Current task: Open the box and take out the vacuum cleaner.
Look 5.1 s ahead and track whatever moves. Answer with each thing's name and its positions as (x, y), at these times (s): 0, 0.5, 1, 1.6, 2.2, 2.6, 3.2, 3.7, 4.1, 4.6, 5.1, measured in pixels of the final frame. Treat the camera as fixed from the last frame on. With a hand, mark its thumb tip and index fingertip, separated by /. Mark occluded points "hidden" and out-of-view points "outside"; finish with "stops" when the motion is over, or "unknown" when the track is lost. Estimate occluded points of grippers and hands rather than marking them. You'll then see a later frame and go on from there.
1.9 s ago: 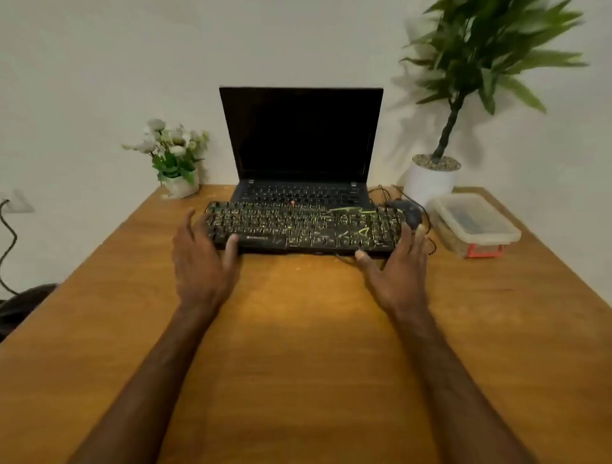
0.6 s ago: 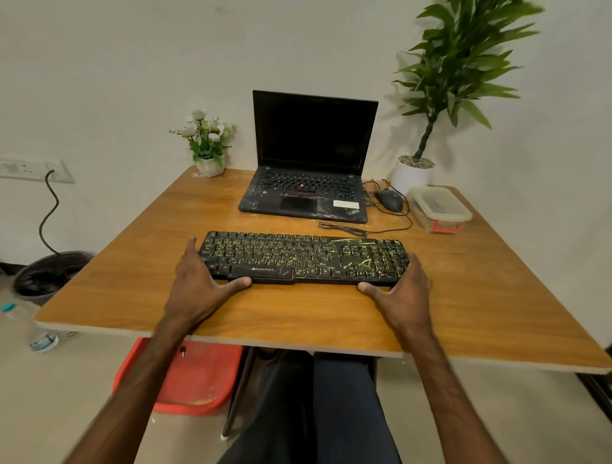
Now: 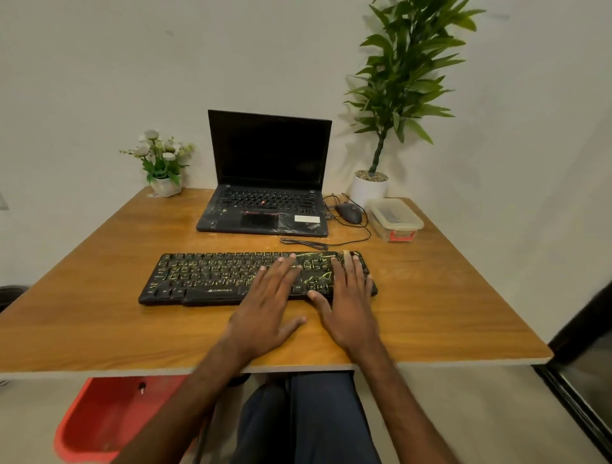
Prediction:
clear plastic box with red latches: (394, 224) (394, 224) (394, 224) (392, 232) (401, 273) (406, 272) (405, 273) (408, 275) (410, 274) (399, 274) (399, 274)
clear plastic lid: (396, 214) (396, 214) (396, 214) (392, 224) (402, 266) (406, 267) (410, 264) (448, 264) (450, 290) (456, 290) (456, 290)
small black vacuum cleaner with brush: hidden hidden hidden hidden hidden hidden hidden (399, 279) (399, 279) (395, 272) (393, 263)
left hand: (308, 315)/(298, 266) (334, 291)/(336, 274) (358, 285)/(355, 271) (360, 289)/(359, 271) (386, 311)/(368, 257) (391, 300)/(378, 260) (403, 302)/(386, 264) (405, 303)/(380, 275) (401, 302)/(376, 282) (399, 314)/(367, 300) (386, 293)/(370, 277)
right hand: (311, 287)/(336, 255) (342, 280)/(359, 258) (384, 243)/(396, 234) (380, 245)/(385, 231) (379, 282)/(395, 261) (386, 286)/(394, 277) (403, 273)/(406, 267) (494, 264)/(480, 261) (484, 285)/(490, 291) (389, 268)/(403, 264) (387, 268)/(401, 250)

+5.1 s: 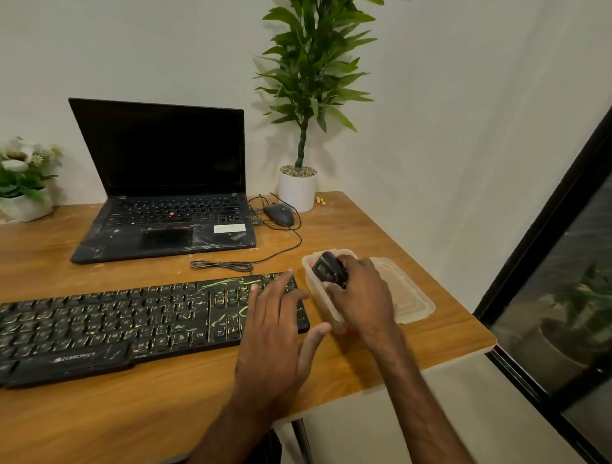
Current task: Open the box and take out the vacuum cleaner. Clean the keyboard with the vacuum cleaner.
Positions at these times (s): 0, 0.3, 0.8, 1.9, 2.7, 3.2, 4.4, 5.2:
black keyboard with yellow markings: (134, 325) (134, 325) (134, 325) (134, 325) (142, 324) (104, 353) (81, 367) (81, 366)
small black vacuum cleaner with brush: (331, 272) (344, 256) (258, 328) (255, 326) (287, 307) (291, 305) (273, 344) (273, 315)
left hand: (325, 315)/(306, 294) (280, 303)/(272, 283) (265, 383)/(249, 308) (262, 362)/(246, 300) (258, 347)/(252, 262) (250, 372)/(229, 278) (274, 381)/(231, 288) (273, 377)/(229, 287)
right hand: (325, 278)/(339, 254) (338, 256)/(354, 233) (261, 324)/(280, 296) (253, 337)/(273, 289) (285, 311)/(301, 276) (288, 310)/(304, 276) (275, 367)/(268, 309) (277, 326)/(274, 276)

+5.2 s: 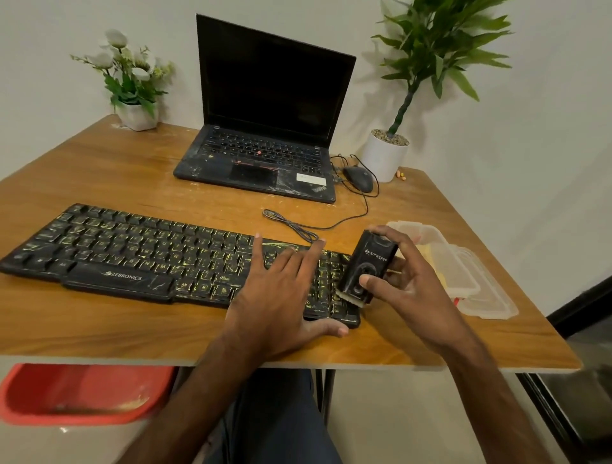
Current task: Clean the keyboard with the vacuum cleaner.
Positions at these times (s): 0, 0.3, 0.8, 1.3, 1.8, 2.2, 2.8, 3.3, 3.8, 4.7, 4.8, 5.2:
small black vacuum cleaner with brush: (367, 267) (369, 264) (360, 272) (365, 263) (368, 256) (371, 254) (361, 242) (362, 256) (365, 248) (353, 271) (354, 246) (366, 265)
right hand: (364, 280)/(373, 231) (364, 277)/(372, 227) (358, 290)/(359, 239) (359, 280)/(365, 233) (360, 272)/(374, 224) (361, 266)/(394, 213) (353, 253)/(366, 212) (354, 269)/(367, 224) (358, 256)/(374, 215) (349, 291)/(351, 239) (346, 263)/(354, 219) (358, 285)/(367, 236)

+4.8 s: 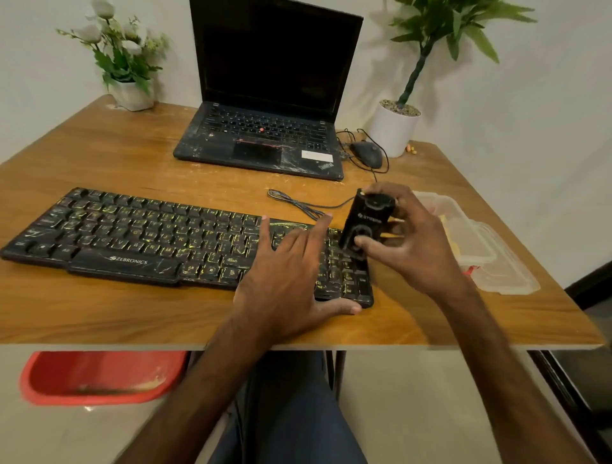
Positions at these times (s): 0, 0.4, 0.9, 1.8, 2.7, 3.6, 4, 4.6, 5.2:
small black vacuum cleaner with brush: (366, 224) (380, 243) (393, 257) (403, 272) (372, 224) (387, 244) (381, 254) (371, 264) (362, 283)
left hand: (364, 306)/(329, 209) (365, 306)/(327, 209) (360, 307)/(327, 209) (358, 320)/(324, 216) stops
right hand: (358, 242)/(366, 194) (371, 264)/(380, 212) (381, 279)/(393, 224) (392, 288)/(419, 239) (363, 238)/(373, 191) (372, 263)/(384, 215) (372, 273)/(389, 221) (364, 285)/(377, 231) (358, 301)/(355, 244)

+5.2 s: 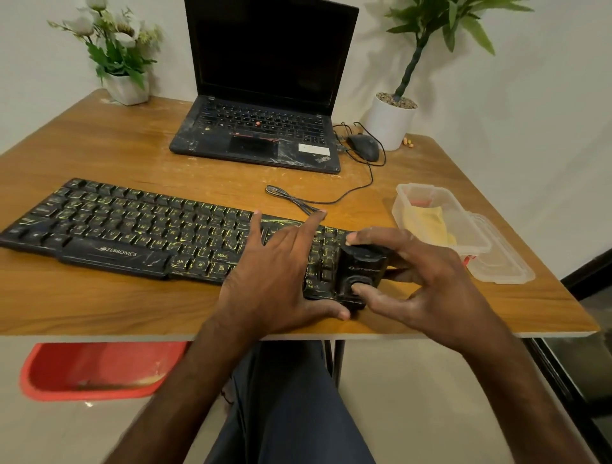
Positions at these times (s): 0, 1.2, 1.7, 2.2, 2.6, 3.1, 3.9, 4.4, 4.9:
small black vacuum cleaner with brush: (361, 272) (370, 252) (369, 244) (354, 275) (349, 272) (350, 271) (359, 250) (356, 229) (353, 203)
right hand: (357, 290)/(353, 233) (363, 271)/(378, 217) (361, 257)/(378, 204) (347, 296)/(348, 237) (343, 291)/(339, 233) (350, 290)/(343, 233) (356, 273)/(354, 219) (349, 249)/(353, 199) (344, 218)/(350, 172)

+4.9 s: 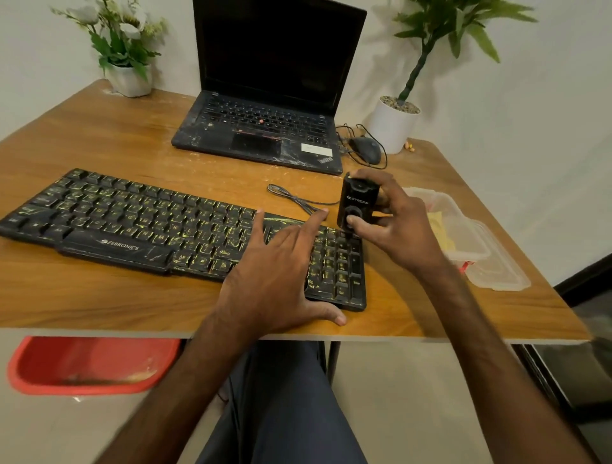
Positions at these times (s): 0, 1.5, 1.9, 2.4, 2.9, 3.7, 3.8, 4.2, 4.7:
small black vacuum cleaner with brush: (357, 205) (357, 201) (342, 206) (365, 209) (368, 216) (375, 203) (378, 207) (374, 200) (381, 208)
right hand: (347, 220)/(355, 174) (347, 217)/(357, 172) (336, 224)/(341, 178) (356, 221)/(361, 177) (359, 230)/(362, 184) (370, 209)/(388, 170) (375, 212)/(391, 173) (363, 211)/(382, 164) (370, 222)/(385, 175)

